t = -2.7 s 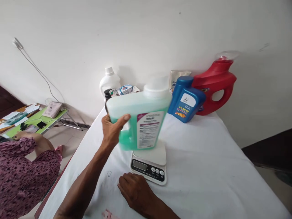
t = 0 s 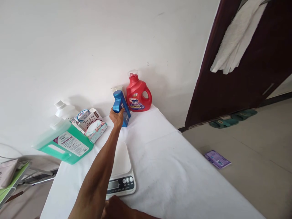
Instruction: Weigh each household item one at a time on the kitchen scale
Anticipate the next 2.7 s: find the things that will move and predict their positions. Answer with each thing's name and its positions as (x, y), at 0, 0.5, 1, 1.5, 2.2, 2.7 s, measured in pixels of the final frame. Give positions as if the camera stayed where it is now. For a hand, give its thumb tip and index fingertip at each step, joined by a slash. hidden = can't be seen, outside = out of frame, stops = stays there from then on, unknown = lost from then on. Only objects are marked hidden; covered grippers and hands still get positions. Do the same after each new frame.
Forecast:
blue plastic bottle: (122, 107) (107, 133) (103, 145) (106, 146) stops
left hand: (122, 108)/(118, 109) (103, 137)/(98, 128) (100, 152)/(95, 144) (78, 163)/(88, 164) (95, 168)/(96, 171) (89, 169)/(87, 159)

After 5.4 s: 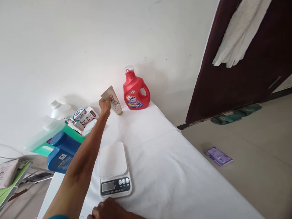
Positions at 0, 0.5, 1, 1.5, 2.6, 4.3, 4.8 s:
beige conditioner tube: (112, 100) (93, 141) (94, 143) (101, 141) (97, 143) (90, 121) (90, 121)
left hand: (114, 93)/(111, 97) (89, 136)/(87, 134) (82, 152)/(82, 142) (88, 170)/(91, 180) (104, 155)/(100, 149) unknown

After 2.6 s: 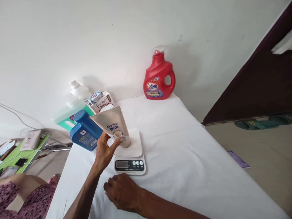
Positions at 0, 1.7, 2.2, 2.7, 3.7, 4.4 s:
beige conditioner tube: (114, 126) (107, 105) stops
red OMO detergent jug: (159, 78) hidden (156, 81) (151, 101) (117, 124) (118, 123)

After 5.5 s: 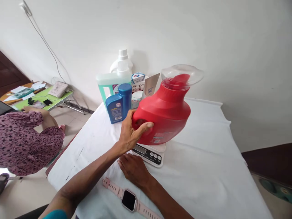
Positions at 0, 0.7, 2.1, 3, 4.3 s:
beige conditioner tube: (150, 86) (150, 86) (151, 90) (165, 118) (169, 119)
red OMO detergent jug: (163, 113) (115, 114) (111, 110) stops
left hand: (152, 120)/(142, 117) (106, 121)/(96, 127) (101, 125)/(89, 108) (137, 161)/(137, 134) (137, 157)/(137, 134)
right hand: (120, 160)/(121, 163) (143, 161)/(141, 163) (138, 96)/(151, 92) (143, 121)/(163, 114) (184, 134)/(175, 134)

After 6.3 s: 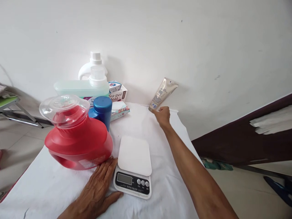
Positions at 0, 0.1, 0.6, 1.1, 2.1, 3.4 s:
pack of wet wipes: (120, 110) (120, 110) (116, 111) (130, 119) (136, 153) (138, 151)
right hand: (149, 108)/(156, 106) (139, 110)/(145, 104) (117, 122)/(115, 104) (130, 125)/(136, 116) (136, 163)/(148, 153) (168, 167)/(167, 173)

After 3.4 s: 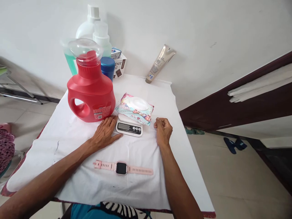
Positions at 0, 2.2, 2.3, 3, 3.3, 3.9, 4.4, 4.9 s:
blue plastic bottle: (108, 68) (108, 68) (108, 68) (108, 69) (109, 71) (128, 72) (155, 86) (152, 96)
pack of wet wipes: (136, 108) hidden (162, 75) stops

